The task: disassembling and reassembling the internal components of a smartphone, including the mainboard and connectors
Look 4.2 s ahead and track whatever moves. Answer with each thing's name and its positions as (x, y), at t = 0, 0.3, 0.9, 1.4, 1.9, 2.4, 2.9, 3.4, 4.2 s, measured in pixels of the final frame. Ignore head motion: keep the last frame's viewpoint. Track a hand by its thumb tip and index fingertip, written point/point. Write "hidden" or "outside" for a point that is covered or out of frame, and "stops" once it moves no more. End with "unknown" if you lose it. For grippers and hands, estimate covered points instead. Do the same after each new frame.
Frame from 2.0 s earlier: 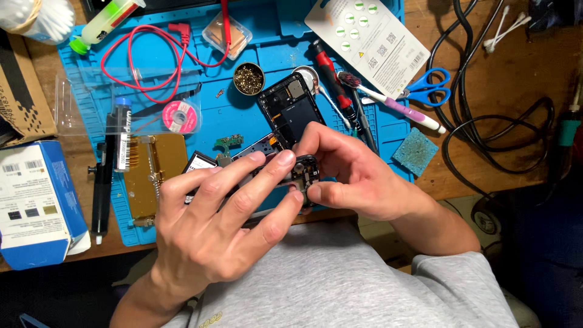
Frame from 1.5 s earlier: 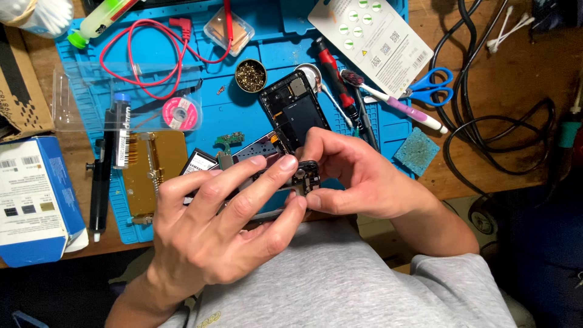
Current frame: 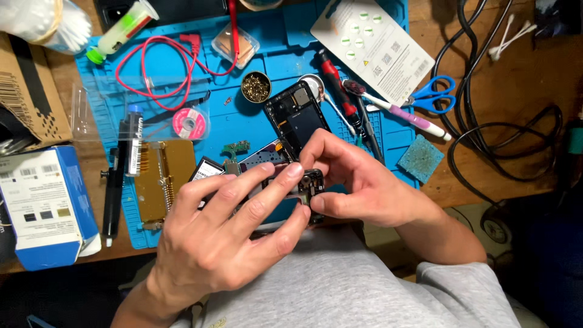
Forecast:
open smartphone chassis with circuit boards: (256, 200) (256, 199) (253, 199) (251, 200) (249, 210) (261, 220) (263, 224) (262, 218) (264, 219)
left hand: (298, 210)/(304, 210) (296, 209)/(301, 210) (291, 205)/(301, 204) (291, 209)/(294, 209) (292, 239)/(290, 218) (300, 246)/(302, 227) (310, 251)/(306, 234) (312, 248)/(299, 226) (310, 250)/(290, 227)
right hand: (310, 202)/(307, 176) (310, 196)/(302, 171) (304, 197)/(296, 158) (305, 197)/(294, 162) (339, 193)/(336, 188) (323, 215)/(326, 225) (335, 221)/(327, 230) (321, 212)/(322, 215) (324, 214)/(326, 223)

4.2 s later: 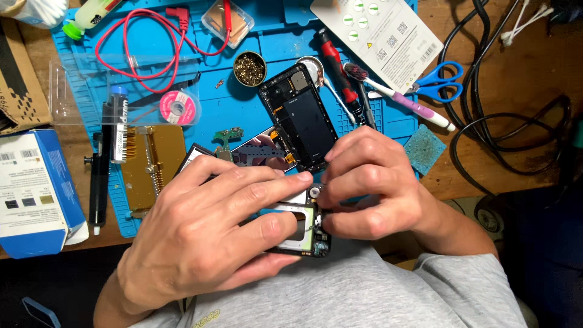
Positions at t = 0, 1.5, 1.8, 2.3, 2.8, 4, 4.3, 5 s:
open smartphone chassis with circuit boards: (257, 217) (254, 210) (253, 210) (253, 208) (255, 208) (257, 208) (264, 199) (262, 181)
left hand: (306, 251)/(285, 226) (295, 242)/(276, 228) (293, 240)/(274, 228) (297, 234)/(278, 221) (299, 232)/(280, 221) (302, 232)/(283, 222) (308, 236)/(300, 216) (308, 202)/(295, 203)
right hand: (321, 213)/(323, 223) (320, 209)/(313, 214) (321, 205)/(314, 218) (319, 203)/(315, 209) (317, 203)/(317, 216) (322, 201)/(323, 210) (332, 204)/(329, 207) (324, 208)/(317, 210)

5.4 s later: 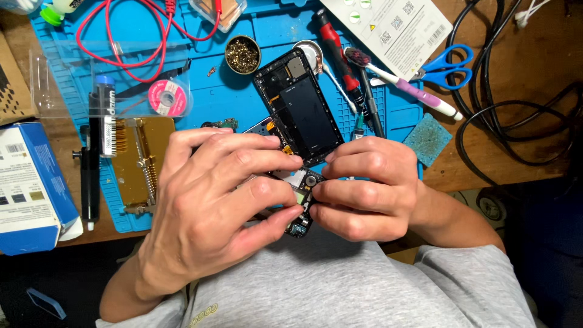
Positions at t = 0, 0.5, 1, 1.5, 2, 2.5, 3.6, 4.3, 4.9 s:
open smartphone chassis with circuit boards: (252, 179) (248, 192) (241, 198) (240, 200) (237, 204) (241, 206) (240, 201) (244, 205) (244, 200)
left hand: (305, 201)/(291, 197) (306, 245)/(282, 200) (307, 240)/(274, 200) (306, 247)/(273, 204) (300, 248)/(275, 205) (293, 250)/(275, 210) (296, 210)/(301, 210) (288, 215)/(290, 218) (295, 221)/(284, 212)
right hand: (319, 207)/(314, 209) (318, 203)/(316, 207) (314, 203)/(306, 211) (316, 209)/(301, 221) (317, 204)/(299, 212) (309, 206)/(302, 219) (317, 198)/(300, 202) (313, 208)/(312, 214) (310, 201)/(307, 209)

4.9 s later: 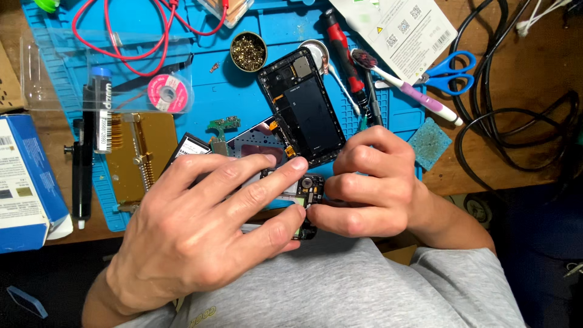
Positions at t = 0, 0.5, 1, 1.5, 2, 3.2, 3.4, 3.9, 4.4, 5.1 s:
left hand: (304, 225)/(291, 215) (312, 234)/(286, 214) (306, 212)/(293, 217) (309, 223)/(307, 218) (299, 213)/(303, 220) (300, 212)/(288, 220) (300, 212)/(288, 222) (303, 217)/(286, 217) (303, 218)/(296, 224) (310, 214)/(310, 225)
right hand: (318, 204)/(313, 211) (324, 197)/(315, 203) (323, 214)/(319, 222) (321, 214)/(319, 221) (328, 216)/(322, 223) (329, 205)/(313, 212) (330, 207)/(315, 214) (326, 196)/(315, 206) (329, 212)/(319, 220) (326, 214)/(317, 222)

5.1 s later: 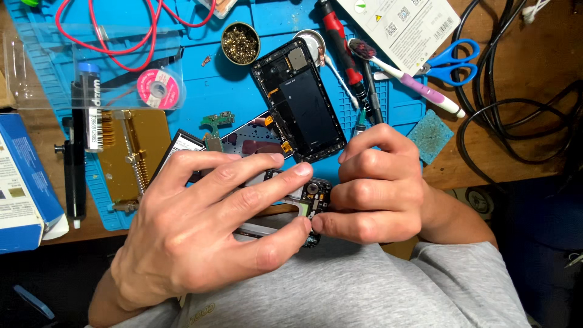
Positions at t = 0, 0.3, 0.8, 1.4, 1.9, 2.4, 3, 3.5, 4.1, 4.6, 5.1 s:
open smartphone chassis with circuit boards: (252, 206) (253, 207) (253, 206) (252, 211) (250, 204) (248, 194) (252, 205) (252, 210) (255, 207) (254, 202) (252, 207)
left hand: (306, 214)/(306, 226) (308, 218)/(301, 226) (307, 236)/(306, 222) (297, 243)/(303, 226) (291, 216)/(301, 219) (301, 233)/(286, 210) (305, 242)/(298, 224) (304, 239)/(299, 229) (304, 232)/(297, 226) (301, 214)/(310, 224) (304, 220)/(306, 226)
right hand: (323, 214)/(313, 221) (329, 215)/(316, 222) (326, 214)/(324, 221) (330, 220)/(320, 229) (323, 201)/(312, 206) (310, 199)/(311, 195) (331, 206)/(321, 204) (329, 212)/(322, 223) (329, 207)/(314, 212) (328, 200)/(310, 205) (332, 205)/(317, 208)

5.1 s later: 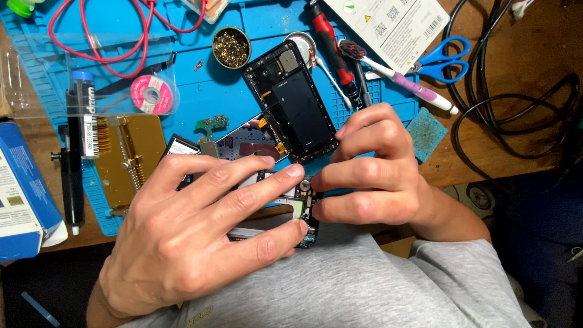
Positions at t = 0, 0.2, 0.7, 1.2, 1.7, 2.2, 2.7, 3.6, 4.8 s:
open smartphone chassis with circuit boards: (245, 208) (246, 209) (245, 211) (245, 215) (245, 215) (248, 215) (250, 218) (239, 196) (258, 173)
left hand: (297, 220)/(299, 226) (297, 221)/(302, 227) (300, 220)/(310, 226) (291, 231)/(298, 228) (284, 224)/(291, 229) (291, 229)/(293, 229) (294, 235)/(302, 228) (293, 227)/(288, 213) (319, 183)/(324, 191)
right hand: (324, 204)/(310, 208) (322, 203)/(313, 213) (312, 212)/(311, 219) (322, 208)/(318, 225) (323, 212)/(312, 225) (330, 212)/(314, 226) (326, 217)/(316, 234) (311, 215)/(301, 198) (318, 175)/(326, 134)

